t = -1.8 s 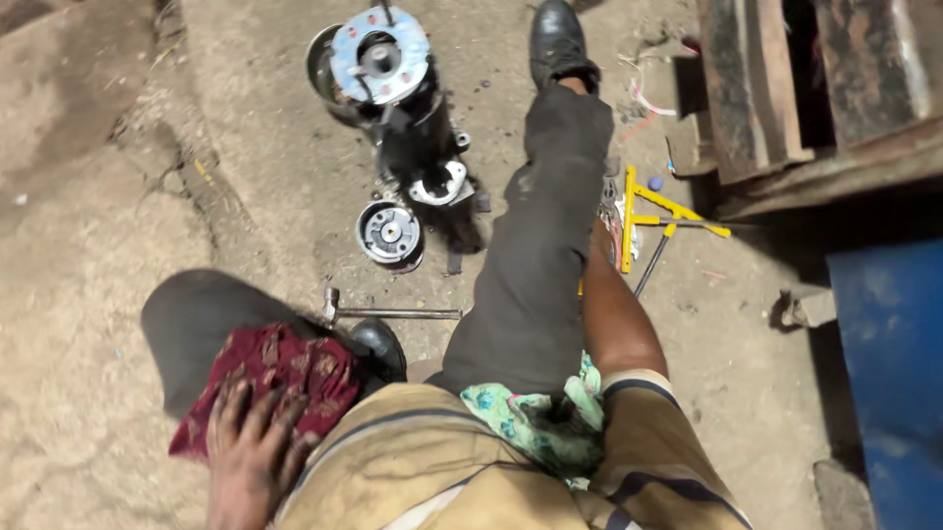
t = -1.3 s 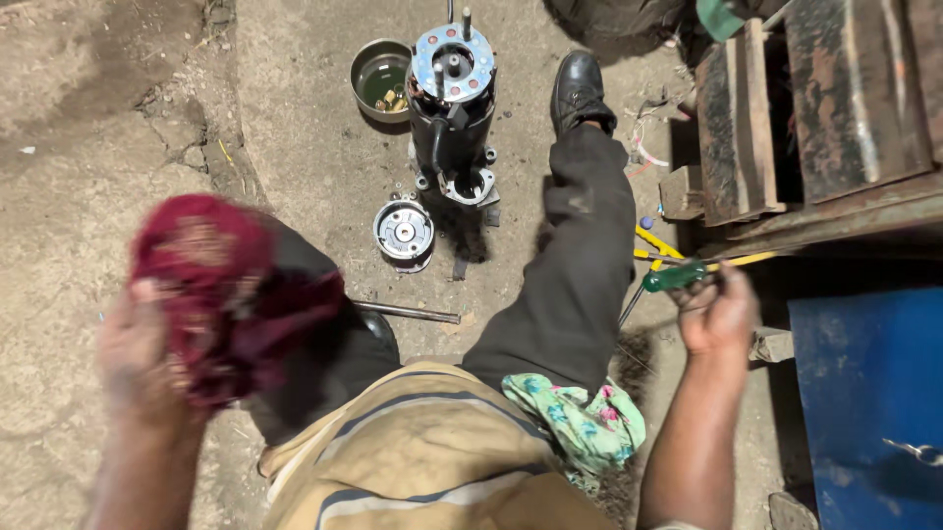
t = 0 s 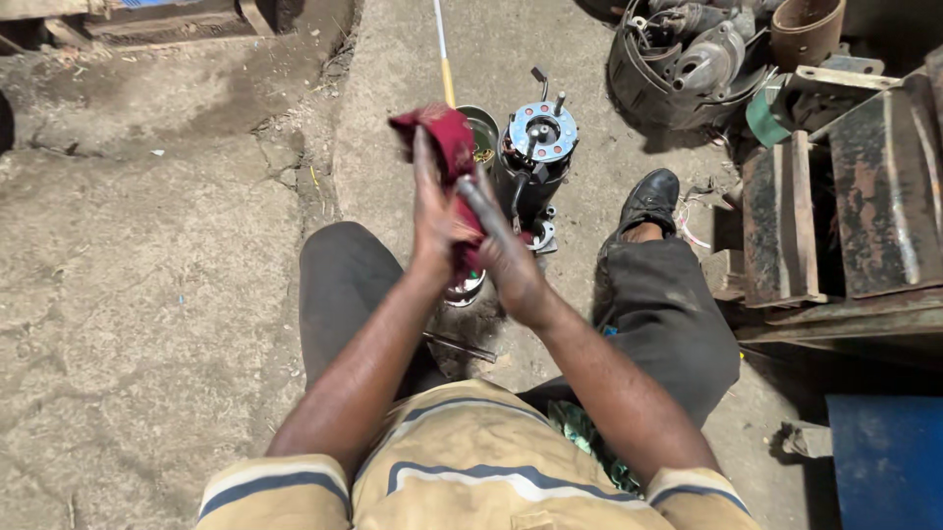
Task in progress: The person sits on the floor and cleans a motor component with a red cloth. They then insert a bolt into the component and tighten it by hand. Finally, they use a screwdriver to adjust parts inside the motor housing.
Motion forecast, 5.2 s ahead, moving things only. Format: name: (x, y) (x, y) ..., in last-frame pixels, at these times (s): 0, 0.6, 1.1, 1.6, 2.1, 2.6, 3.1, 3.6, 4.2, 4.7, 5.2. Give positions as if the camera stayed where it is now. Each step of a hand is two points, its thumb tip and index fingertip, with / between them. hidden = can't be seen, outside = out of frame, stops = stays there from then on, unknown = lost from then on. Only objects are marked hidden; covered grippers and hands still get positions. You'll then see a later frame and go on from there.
red patterned cloth: (446, 169) (490, 207) (505, 190) (526, 201) (528, 206) (470, 221) (532, 213) (538, 207) (463, 215) (482, 256) (505, 262)
long screwdriver with green handle and yellow shaft: (448, 88) (482, 114) (549, 121) (551, 166) (545, 191) (494, 145) (480, 156) (533, 214) (482, 166) (441, 162) (388, 173)
left hand: (457, 175)/(417, 123) (469, 146)/(484, 148) (493, 271)/(473, 225) (496, 316)/(503, 287) (471, 296)/(484, 290) (445, 246)/(452, 224) (478, 290)/(468, 259) (471, 299)/(464, 287) (465, 225)/(476, 214) (489, 197)/(473, 196) (418, 169)/(430, 178)
right hand: (491, 248)/(465, 188) (514, 228)/(493, 190) (524, 159)/(506, 153) (600, 63)/(564, 53) (645, 66)/(625, 48) (499, 240)/(517, 161) (624, 154)/(601, 121) (637, 100)/(587, 85) (477, 236)/(474, 216) (480, 255)/(482, 223) (492, 300)/(493, 282)

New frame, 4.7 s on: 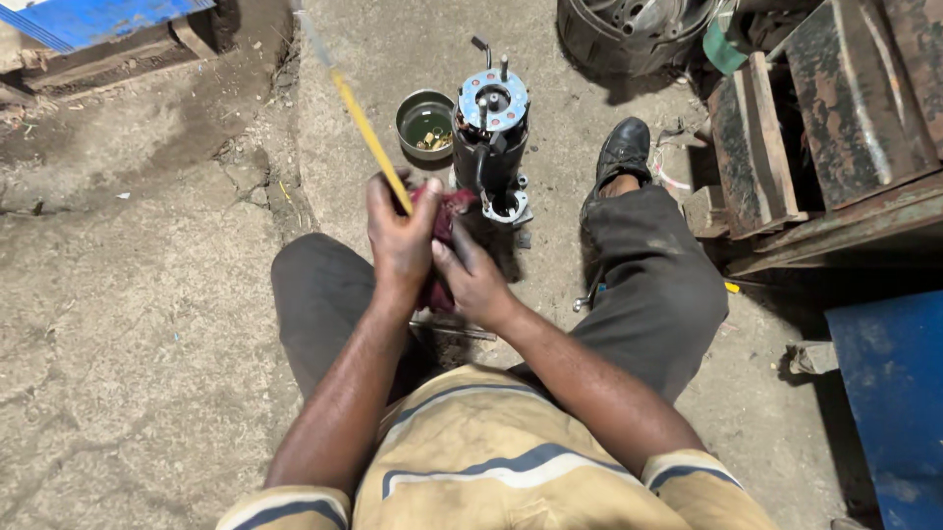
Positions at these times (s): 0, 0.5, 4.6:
red patterned cloth: (441, 243) (467, 244) (585, 297)
long screwdriver with green handle and yellow shaft: (379, 155) (330, 176) (508, 211)
left hand: (434, 182)/(421, 183) (361, 166)/(376, 173) unknown
right hand: (437, 242)/(436, 209) (461, 285)/(458, 267) (538, 210)/(526, 223)

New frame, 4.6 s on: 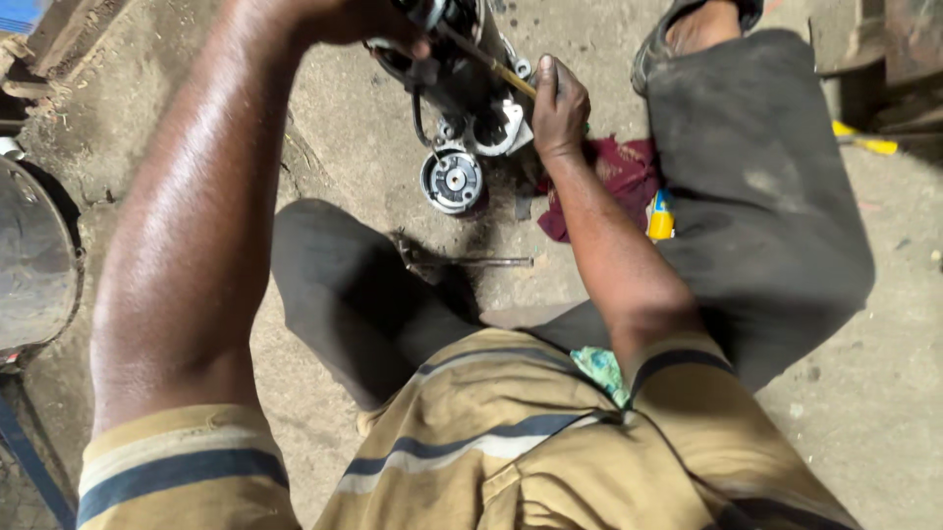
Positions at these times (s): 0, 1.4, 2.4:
black cylindrical starter motor: hidden (466, 45) (494, 61)
right hand: (545, 58)/(537, 80) (556, 41)/(532, 53) (551, 30)/(525, 39)

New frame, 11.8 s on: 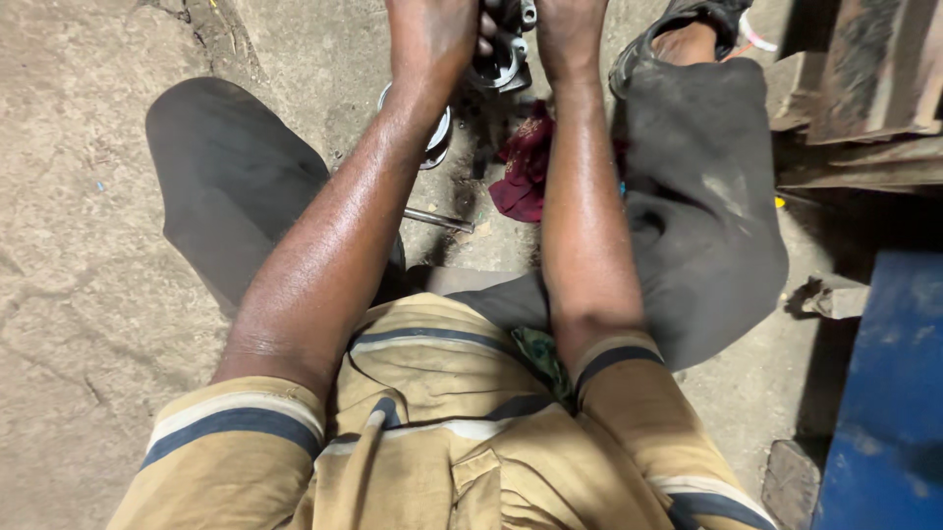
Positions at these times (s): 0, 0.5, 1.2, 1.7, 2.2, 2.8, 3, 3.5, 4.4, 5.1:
long screwdriver with green handle and yellow shaft: hidden hidden hidden (545, 2) (520, 8) (500, 35) (501, 38) (497, 33) stops
black cylindrical starter motor: (498, 29) (486, 37) (477, 40) (467, 1) (470, 5) (462, 20) (468, 26) (471, 13) outside outside
left hand: outside outside/(485, 13) outside/(477, 7) (532, 62)/(450, 57) (506, 44)/(426, 10) (434, 6)/outside outside outside outside outside

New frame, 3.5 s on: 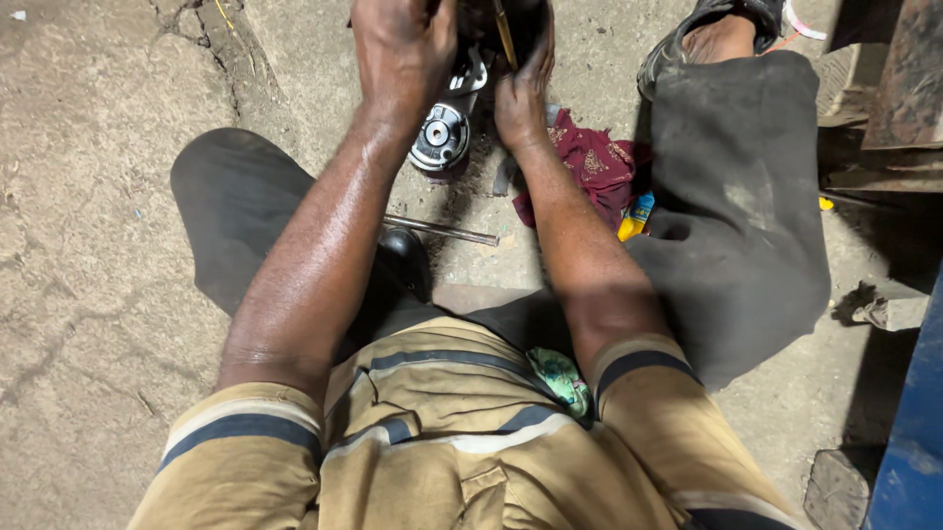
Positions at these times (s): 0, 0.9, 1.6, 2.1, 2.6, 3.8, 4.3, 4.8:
black cylindrical starter motor: (474, 26) (475, 12) (478, 11) outside outside outside (484, 10) (485, 12)
left hand: outside outside (430, 1)/outside outside outside outside outside outside
right hand: (502, 55)/(550, 14) (516, 75)/(549, 15) (514, 73)/(552, 21) (507, 74)/(550, 26) stops

